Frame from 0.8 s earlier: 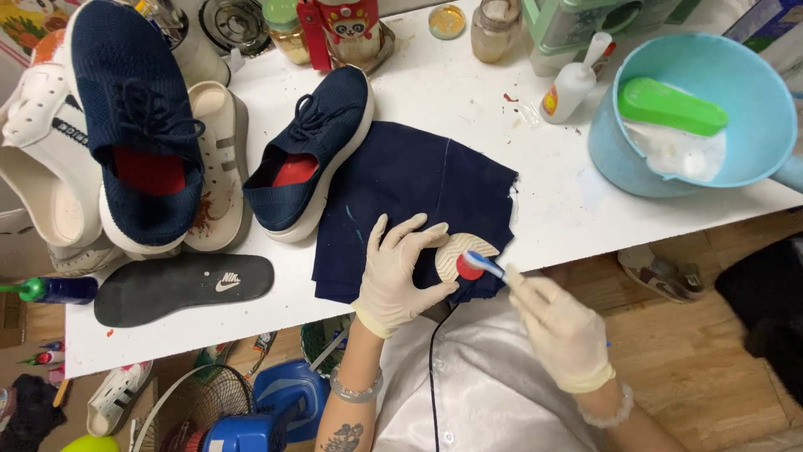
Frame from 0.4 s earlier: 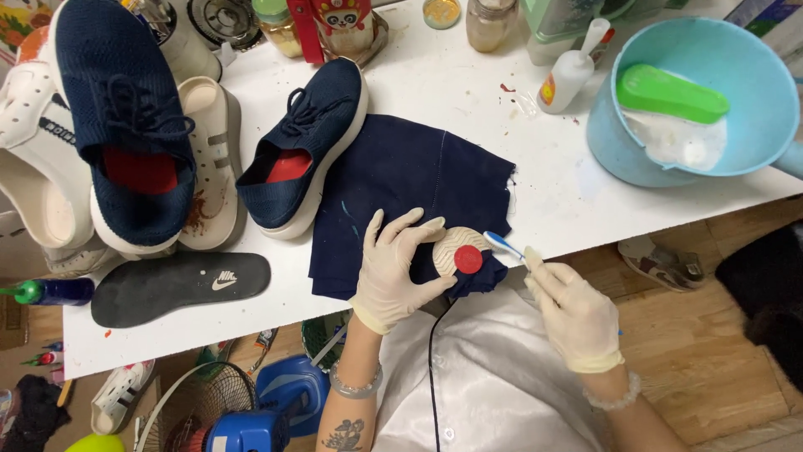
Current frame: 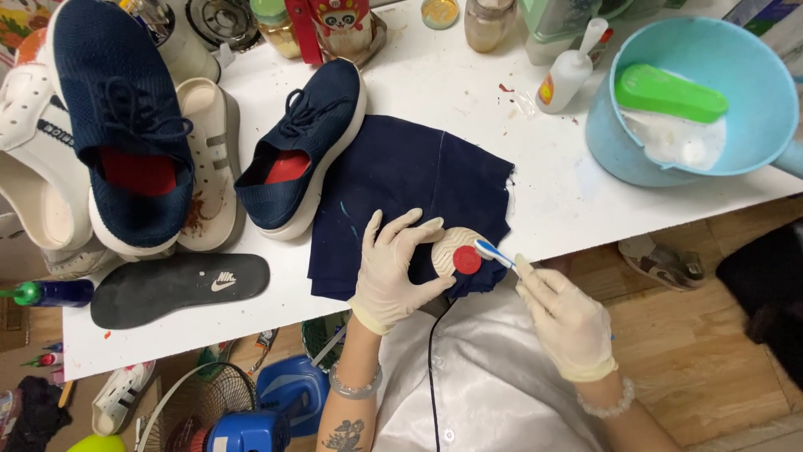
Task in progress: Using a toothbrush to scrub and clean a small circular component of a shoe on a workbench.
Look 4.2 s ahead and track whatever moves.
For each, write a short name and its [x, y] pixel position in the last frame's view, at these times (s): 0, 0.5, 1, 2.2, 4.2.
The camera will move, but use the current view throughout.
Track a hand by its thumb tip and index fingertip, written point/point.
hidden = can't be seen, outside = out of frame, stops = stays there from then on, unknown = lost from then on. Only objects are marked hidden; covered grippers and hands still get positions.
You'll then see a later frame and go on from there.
blue and white toothbrush: [511, 265] [510, 261] [515, 261] [509, 256] [603, 193]
left hand: [454, 277]/[438, 224] [455, 276]/[438, 223] [455, 276]/[438, 223] [455, 276]/[438, 223] [422, 242]/[411, 207]

